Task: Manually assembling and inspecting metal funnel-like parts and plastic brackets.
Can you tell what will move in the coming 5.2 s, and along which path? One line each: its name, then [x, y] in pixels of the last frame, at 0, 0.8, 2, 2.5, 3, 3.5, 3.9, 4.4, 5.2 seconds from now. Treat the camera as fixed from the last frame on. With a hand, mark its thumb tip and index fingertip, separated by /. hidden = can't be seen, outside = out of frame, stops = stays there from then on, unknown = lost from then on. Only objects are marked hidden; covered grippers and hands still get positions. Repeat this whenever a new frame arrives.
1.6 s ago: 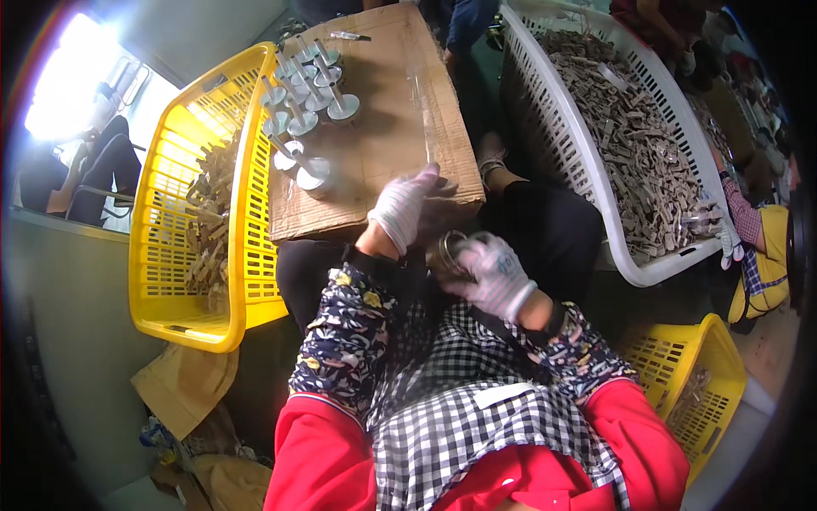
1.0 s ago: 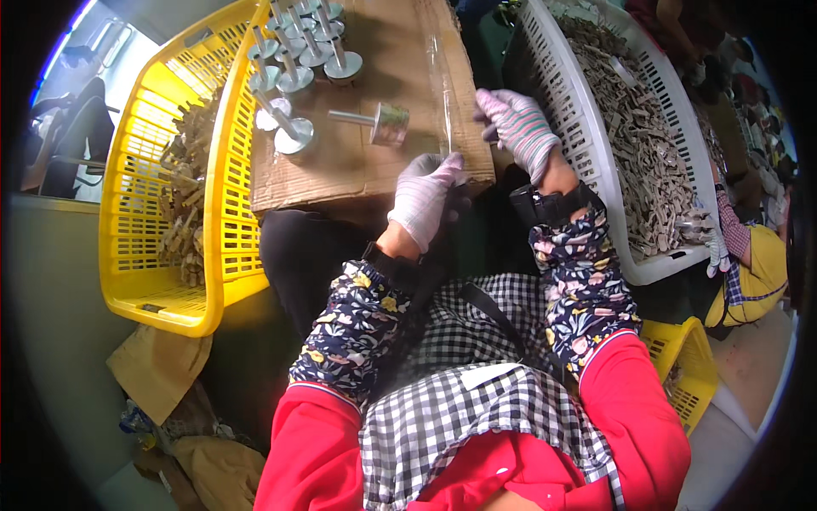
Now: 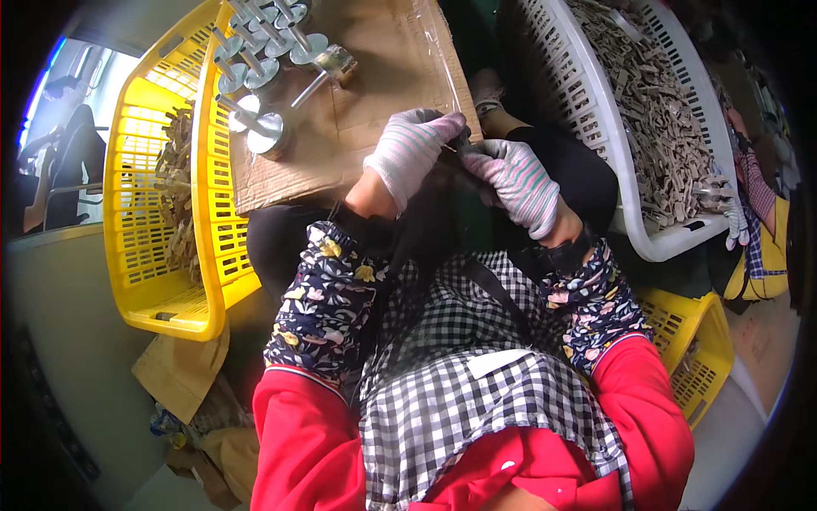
clear tape strip: [454, 109] [444, 78] [454, 76] [449, 74] [460, 116] [464, 109] [403, 48] [419, 64] [441, 86]
red and white utility knife: outside outside outside outside outside outside outside outside [463, 74]
left hand: [463, 115]/[463, 128] [457, 118]/[449, 131] [472, 98]/[471, 118] [453, 84]/[444, 102] [437, 87]/[451, 106] [461, 110]/[462, 141] [441, 142]/[447, 164] [453, 153]/[456, 170] [462, 142]/[465, 161]
right hand: [463, 153]/[456, 165] [437, 50]/[452, 72] [464, 53]/[460, 68] [447, 103]/[455, 116] [474, 121]/[460, 123] [474, 130]/[468, 133] outside outside [452, 91]/[457, 85]

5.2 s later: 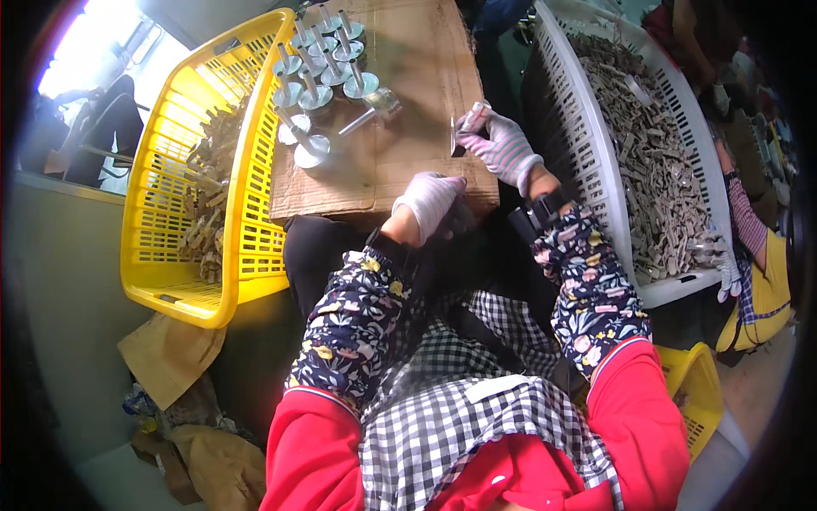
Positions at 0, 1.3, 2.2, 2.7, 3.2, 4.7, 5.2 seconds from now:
metal funnel-like part: [382, 105] [382, 105] [382, 105] [382, 105] [382, 105] [339, 119] [335, 118]
clear tape strip: [452, 134] hidden hidden hidden [419, 114] hidden hidden
red and white utility knife: [470, 125] [448, 114] [463, 107] [470, 99] [485, 28] hidden hidden
left hand: [465, 181]/[467, 198] [405, 250]/[408, 243] [392, 150]/[402, 160] [450, 104]/[448, 131] [430, 146]/[431, 160] [462, 128]/[474, 132] [442, 132]/[443, 112]
right hand: [460, 139]/[465, 134] [449, 138]/[456, 134] [448, 132]/[451, 132] [451, 132]/[445, 127] [444, 80]/[444, 83] [327, 134]/[357, 98] [355, 139]/[371, 108]

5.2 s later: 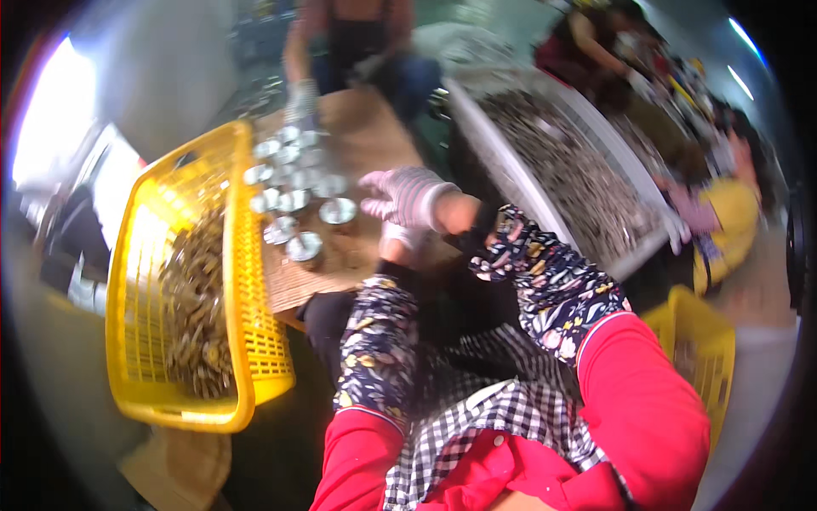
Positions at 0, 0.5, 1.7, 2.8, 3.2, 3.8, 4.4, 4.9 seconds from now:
clear tape strip: hidden [415, 199] [396, 219] [393, 226] [401, 212] [398, 213] [405, 203] [398, 205]
beige plastic bracket: hidden hidden [472, 166] [433, 199] [411, 216] [412, 225] [432, 216] [445, 217]
left hand: [414, 203]/[410, 188] [435, 233]/[438, 244] [424, 251]/[429, 262] [418, 255]/[425, 265] [430, 251]/[434, 265] [430, 257]/[434, 269] [436, 255]/[440, 258] [446, 272]/[447, 273]
right hand: [366, 210]/[369, 188] [584, 185]/[581, 185] [497, 180]/[484, 165] [450, 208]/[443, 207] [430, 214]/[426, 216] [427, 221]/[424, 224] [437, 221]/[440, 217] [540, 204]/[542, 191]

